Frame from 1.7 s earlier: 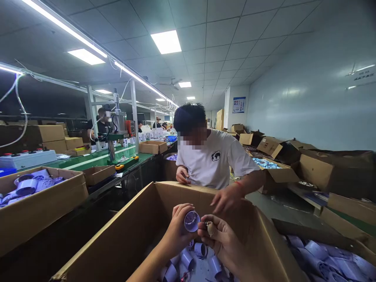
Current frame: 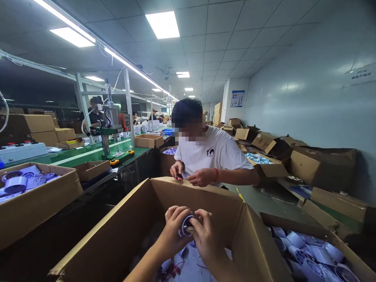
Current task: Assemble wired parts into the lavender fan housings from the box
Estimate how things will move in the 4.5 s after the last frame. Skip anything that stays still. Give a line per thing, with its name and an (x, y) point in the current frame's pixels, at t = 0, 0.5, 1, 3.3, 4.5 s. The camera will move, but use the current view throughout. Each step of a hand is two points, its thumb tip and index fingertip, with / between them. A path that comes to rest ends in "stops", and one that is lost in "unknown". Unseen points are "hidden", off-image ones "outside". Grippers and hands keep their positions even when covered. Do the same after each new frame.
left hand: (195, 235)/(193, 214) (193, 240)/(196, 215) (193, 247)/(197, 223) (183, 238)/(186, 234) (184, 245)/(185, 229)
right hand: (194, 227)/(186, 221) (196, 227)/(186, 220) (194, 231)/(186, 227) outside/(199, 281) (188, 222)/(192, 220)

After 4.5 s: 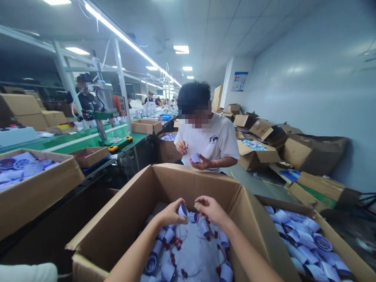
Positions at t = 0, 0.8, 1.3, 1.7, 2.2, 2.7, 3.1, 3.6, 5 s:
lavender fan housing: (183, 211) (188, 216) (189, 215) (189, 216) (190, 218) (188, 215) (188, 222) (186, 206) (187, 206)
small wired part: (198, 207) (208, 190) (193, 201) (206, 194) (203, 195) (205, 194) (192, 205) (205, 197) (191, 210)
left hand: (186, 224)/(187, 210) (194, 234)/(199, 209) (192, 226)/(195, 197) (195, 229)/(195, 208) (197, 212)/(198, 205) (191, 199)/(193, 207) (192, 204)/(197, 209) (196, 221)/(187, 191) (189, 207)/(189, 199)
right hand: (191, 205)/(194, 203) (211, 191)/(209, 189) (191, 206)/(189, 206) (203, 192)/(200, 195) (201, 194)/(198, 199) (204, 192)/(201, 195) (191, 208)/(187, 210) (209, 197)/(200, 201) (190, 211)/(187, 219)

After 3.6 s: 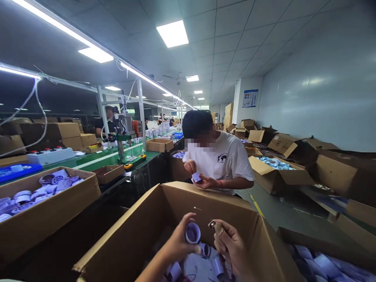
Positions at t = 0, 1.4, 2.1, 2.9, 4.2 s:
small wired part: (212, 225) (197, 239) (196, 238) (194, 235) (199, 238)
left hand: (203, 255)/(195, 216) (195, 235)/(194, 226) (195, 234)/(195, 227) (198, 235)/(192, 223) (205, 244)/(201, 224)
right hand: (216, 225)/(207, 229) (195, 240)/(192, 250) (200, 239)/(193, 237) (193, 233)/(192, 219) (199, 233)/(194, 228)

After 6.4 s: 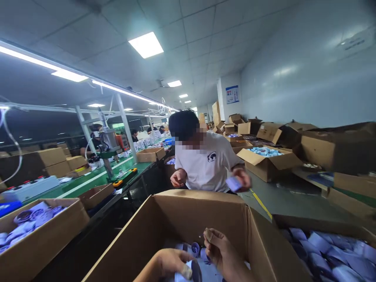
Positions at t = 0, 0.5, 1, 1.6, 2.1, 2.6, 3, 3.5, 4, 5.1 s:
lavender fan housing: (190, 272) (184, 252) (185, 251) (184, 247) (184, 248) (189, 254) (188, 252) (192, 266) (190, 266) (193, 273)
small wired part: (206, 235) (199, 248) (200, 253) (211, 247) (194, 281) (193, 280) (201, 266) (203, 257) (196, 266) (197, 272)
left hand: (195, 277)/(198, 277) (179, 234)/(194, 231) (182, 235)/(194, 231) (193, 268)/(188, 227) (190, 261)/(189, 236) (191, 268)/(192, 241) (187, 269)/(191, 241) outside/(201, 261) outside/(200, 258) outside/(199, 266)
right hand: (206, 231)/(206, 237) (200, 251)/(199, 253) (200, 254)/(201, 253) (211, 248)/(208, 242) outside/(195, 281) outside/(192, 281) (198, 272)/(195, 275) (204, 264)/(197, 253) (202, 269)/(194, 265) (204, 273)/(193, 278)

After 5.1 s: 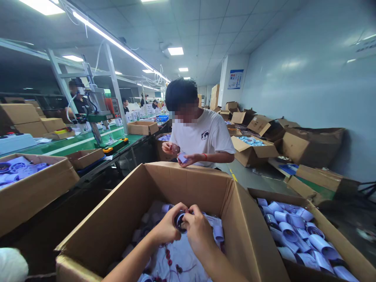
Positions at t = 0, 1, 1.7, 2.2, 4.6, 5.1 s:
left hand: (177, 237)/(185, 217) (178, 228)/(183, 210) (174, 238)/(187, 220) (177, 232)/(185, 218) (177, 214)/(181, 214) (181, 198)/(185, 210)
right hand: (189, 222)/(179, 224) (187, 217)/(177, 214) (187, 226)/(177, 212) (186, 220)/(176, 210) unknown

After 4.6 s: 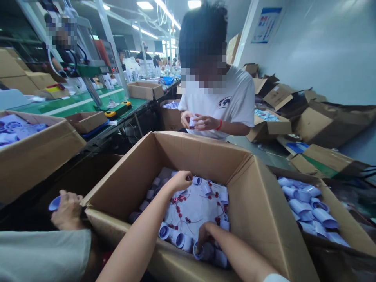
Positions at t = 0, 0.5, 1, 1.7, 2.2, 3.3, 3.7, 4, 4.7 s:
lavender fan housing: hidden (191, 183) (198, 183) (186, 177) (181, 166) (195, 180) (197, 180) (196, 182) (198, 187)
small wired part: hidden hidden hidden (207, 171) (216, 170) (197, 180) (197, 180) (198, 182) hidden
left hand: (189, 183)/(193, 183) (196, 170)/(198, 181) (208, 183)/(203, 188) (190, 164)/(192, 170) (188, 172)/(181, 157) (193, 182)/(202, 171) (194, 182)/(203, 172) (197, 185)/(204, 175) (196, 192)/(207, 183)

